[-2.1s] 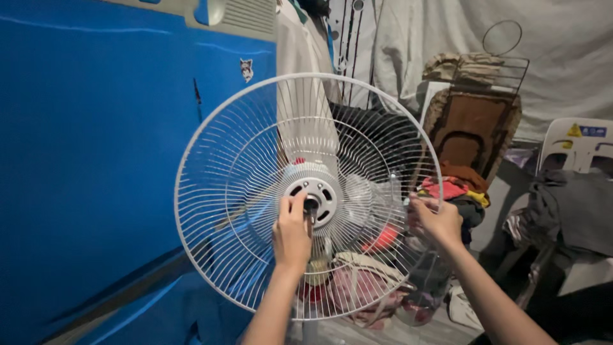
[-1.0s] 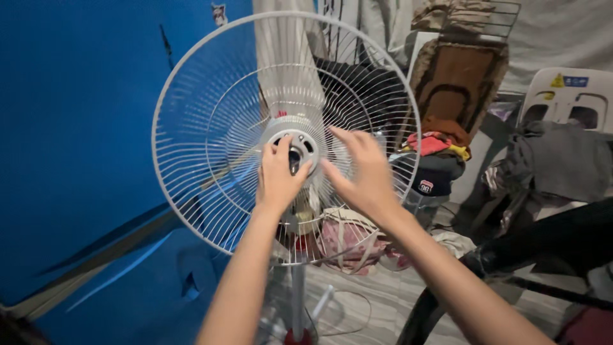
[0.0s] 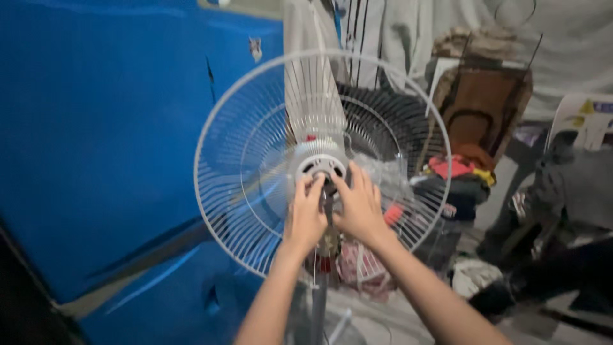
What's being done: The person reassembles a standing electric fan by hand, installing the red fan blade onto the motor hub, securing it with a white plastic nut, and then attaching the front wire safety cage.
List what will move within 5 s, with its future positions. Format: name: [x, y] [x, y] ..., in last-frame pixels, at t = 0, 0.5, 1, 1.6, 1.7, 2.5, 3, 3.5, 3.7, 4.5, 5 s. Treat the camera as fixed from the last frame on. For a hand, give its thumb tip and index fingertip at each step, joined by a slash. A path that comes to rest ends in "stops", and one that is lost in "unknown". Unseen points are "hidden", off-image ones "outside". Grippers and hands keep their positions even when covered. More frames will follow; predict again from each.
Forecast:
white rear wire fan cage: [323, 173] [324, 174] [328, 176] [307, 199] stops
left hand: [319, 206]/[321, 175] [321, 210]/[320, 175] [319, 210]/[319, 174] [332, 213]/[320, 162] [354, 212]/[343, 158] outside/[453, 307] outside outside outside outside outside/[439, 337]
right hand: [333, 216]/[334, 175] [334, 213]/[336, 176] [340, 214]/[344, 174] [350, 222]/[361, 177] [362, 221]/[377, 175] outside/[548, 340] outside outside outside outside outside

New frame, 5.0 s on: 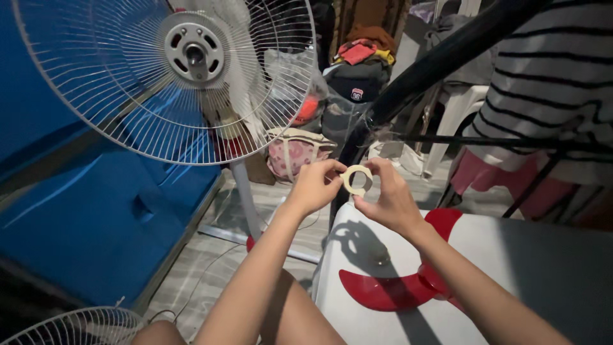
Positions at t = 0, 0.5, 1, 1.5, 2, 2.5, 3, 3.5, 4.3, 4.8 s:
white plastic ring nut: [357, 179] [344, 176] [270, 150] [179, 95] [190, 79] [194, 71] [187, 75] [194, 77] [197, 74] [193, 72]
left hand: [340, 180]/[343, 170] [330, 188]/[339, 161] [271, 167]/[270, 130] [184, 120]/[174, 74] [195, 104]/[181, 68] [205, 96]/[186, 59] [195, 88]/[186, 62] [195, 89]/[193, 64] [195, 84]/[195, 62] [194, 88]/[184, 66]
right hand: [357, 196]/[370, 162] [345, 193]/[358, 156] [280, 167]/[280, 122] [197, 119]/[185, 63] [207, 100]/[195, 39] [208, 94]/[197, 34] [202, 99]/[185, 56] [206, 97]/[193, 62] [213, 98]/[196, 55] [215, 95]/[189, 57]

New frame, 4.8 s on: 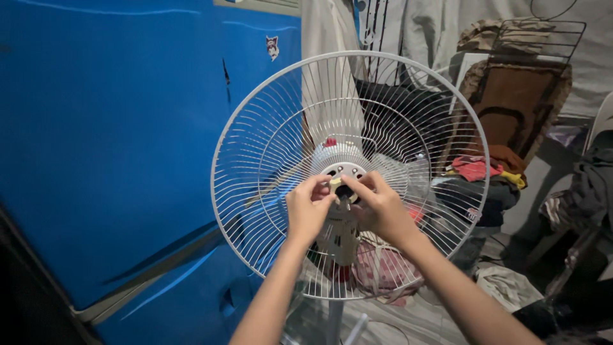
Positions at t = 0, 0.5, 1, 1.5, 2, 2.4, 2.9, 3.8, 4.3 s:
left hand: [332, 196]/[329, 176] [319, 198]/[332, 179] [333, 203]/[332, 175] [331, 204]/[329, 182] [327, 199]/[325, 180] [324, 199]/[334, 174] [323, 198]/[330, 179] [329, 209]/[325, 168] [327, 203]/[325, 182]
right hand: [353, 210]/[343, 177] [344, 209]/[349, 185] [342, 206]/[338, 174] [345, 196]/[336, 175] [348, 204]/[336, 175] [337, 203]/[343, 177] [339, 201]/[349, 179] [333, 203]/[330, 164] [350, 201]/[332, 170]

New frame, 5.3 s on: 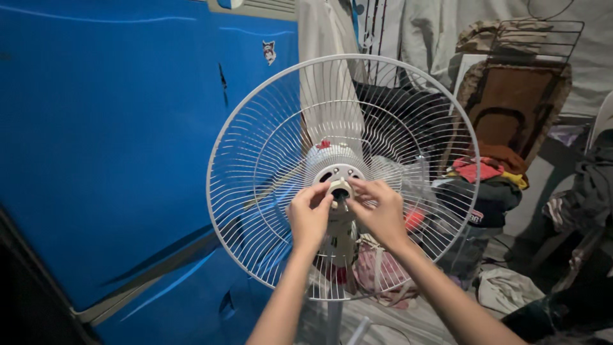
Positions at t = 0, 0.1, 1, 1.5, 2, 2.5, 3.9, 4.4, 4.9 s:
left hand: [330, 197]/[327, 184] [329, 197]/[326, 187] [296, 209]/[285, 195] [328, 205]/[332, 180] [324, 201]/[324, 191] [325, 201]/[326, 190] [326, 200]/[327, 191] stops
right hand: [350, 202]/[350, 178] [351, 209]/[345, 176] [352, 212]/[349, 181] [348, 208]/[349, 178] [345, 212]/[357, 189] [347, 210]/[342, 184] [344, 212]/[350, 184] [332, 206]/[357, 186] [334, 197]/[362, 184]

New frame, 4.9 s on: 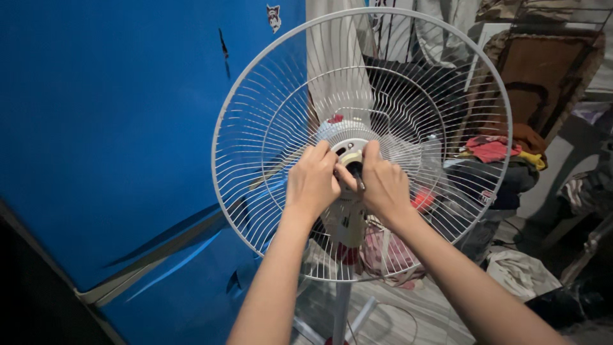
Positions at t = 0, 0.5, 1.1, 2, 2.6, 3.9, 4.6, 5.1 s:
white plastic ring nut: [352, 166] [349, 168] [347, 167] [344, 165] [344, 168] [336, 167] [338, 167] [345, 165]
white rear wire fan cage: [355, 158] [355, 158] [355, 158] [355, 158] [355, 158] [342, 164] [342, 161] [350, 160]
left hand: [330, 171]/[332, 165] [330, 176]/[332, 163] [329, 175]/[330, 165] [322, 170]/[328, 162] [321, 168]/[329, 160] [224, 180]/[213, 163] [240, 168]/[216, 128] [224, 169]/[216, 110]
right hand: [338, 170]/[367, 156] [348, 183]/[348, 158] [332, 176]/[355, 149] [336, 178]/[346, 148] [365, 179]/[344, 150] [349, 183]/[345, 147] [336, 181]/[333, 147] [331, 171]/[355, 156]

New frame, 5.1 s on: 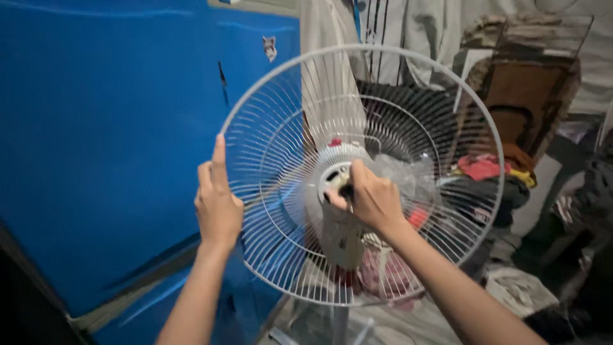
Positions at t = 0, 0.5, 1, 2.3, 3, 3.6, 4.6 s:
right hand: [330, 194]/[354, 178] [342, 203]/[329, 176] [343, 209]/[337, 186] [355, 202]/[332, 190] [334, 182]/[363, 186] [346, 208]/[336, 187] [336, 195]/[350, 170]

